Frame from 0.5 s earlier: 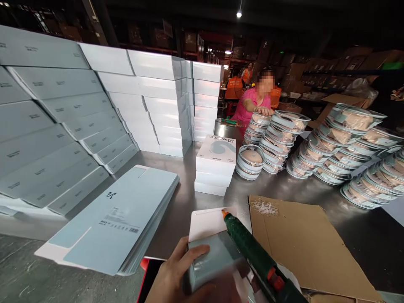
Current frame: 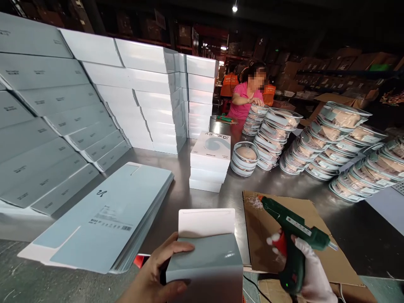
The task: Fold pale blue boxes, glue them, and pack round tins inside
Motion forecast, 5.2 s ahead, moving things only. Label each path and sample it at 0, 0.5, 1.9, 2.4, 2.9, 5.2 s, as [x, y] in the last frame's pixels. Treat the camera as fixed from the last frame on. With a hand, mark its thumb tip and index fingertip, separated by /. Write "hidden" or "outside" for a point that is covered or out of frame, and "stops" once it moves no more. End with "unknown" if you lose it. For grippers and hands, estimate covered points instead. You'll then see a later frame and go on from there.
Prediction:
green hot glue gun: [295, 236] [282, 236] [282, 236] [282, 236] [282, 236] [254, 226]
pale blue box: [205, 261] [209, 268] [187, 244] [190, 232] [210, 236] [209, 220]
round clear-sided tin: [246, 155] [246, 155] [246, 155] [242, 170] [235, 209] hidden
left hand: [182, 283]/[186, 248] [191, 285]/[189, 256] [161, 264]/[170, 232] [158, 253]/[172, 222] [180, 251]/[192, 206] [202, 228]/[202, 207]
right hand: [291, 236]/[281, 238] [235, 273]/[242, 223] [258, 162]/[256, 158] unknown

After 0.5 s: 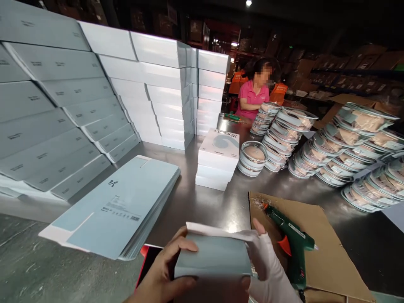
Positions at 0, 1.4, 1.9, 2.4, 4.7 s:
green hot glue gun: [293, 237] [293, 237] [293, 237] [293, 237] [264, 228]
pale blue box: [213, 265] [192, 240] [196, 228] [215, 233] [215, 218]
round clear-sided tin: [254, 154] [254, 154] [251, 170] [245, 209] hidden
left hand: [195, 280]/[194, 251] [167, 257]/[176, 226] [165, 247]/[178, 216] [186, 247]/[198, 202] [207, 225]/[208, 204]
right hand: [239, 273]/[248, 223] [267, 162]/[265, 158] unknown

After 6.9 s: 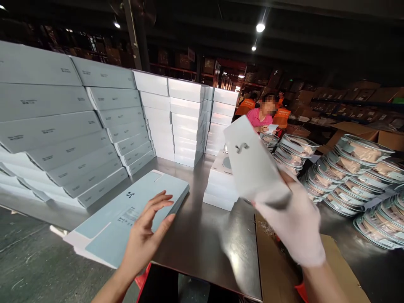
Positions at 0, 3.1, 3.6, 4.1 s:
green hot glue gun: [309, 290] hidden hidden [274, 291]
pale blue box: [254, 164] [232, 157] stops
pale blue box: [126, 215] [215, 280] [213, 271] [209, 275]
left hand: [173, 213]/[173, 204] [189, 299]/[200, 257] [209, 298]/[215, 257] [192, 289]/[197, 255]

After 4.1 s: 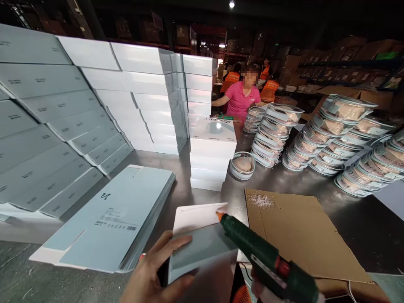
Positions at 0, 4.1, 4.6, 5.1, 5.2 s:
green hot glue gun: [262, 257] [296, 232] [273, 230] [233, 226] [243, 224]
pale blue box: [202, 252] [208, 229] [208, 216] stops
left hand: [185, 270]/[186, 238] [190, 246]/[194, 217] [196, 225]/[198, 203] [208, 226]/[209, 203] [208, 228]/[209, 204]
right hand: [256, 278]/[257, 276] [297, 240]/[306, 249] unknown

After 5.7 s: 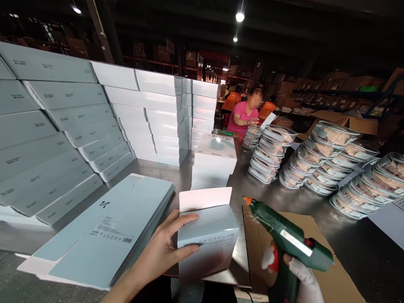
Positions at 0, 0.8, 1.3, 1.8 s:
green hot glue gun: [287, 240] [295, 249] [295, 249] hidden
pale blue box: [207, 234] [209, 240] [206, 240] [271, 172]
left hand: [194, 243]/[197, 218] [190, 257]/[182, 225] [190, 251]/[195, 242] [156, 220]/[157, 207]
right hand: [281, 250]/[269, 256] [235, 255]/[233, 219] [223, 260]/[223, 230] [256, 195]/[268, 171]

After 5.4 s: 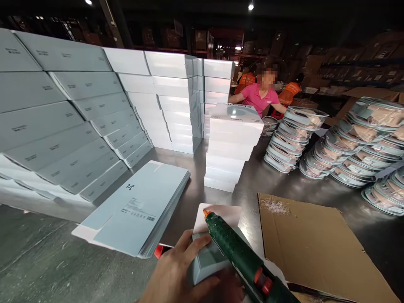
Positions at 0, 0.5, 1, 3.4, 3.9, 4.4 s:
green hot glue gun: hidden [285, 260] [306, 237] [314, 236] stops
pale blue box: [213, 257] [213, 256] [214, 265] hidden hidden [226, 242]
round clear-sided tin: [304, 117] [304, 117] [304, 117] [327, 127] [352, 124] hidden
left hand: [208, 273]/[211, 239] [197, 267]/[199, 237] [192, 283]/[198, 247] unknown

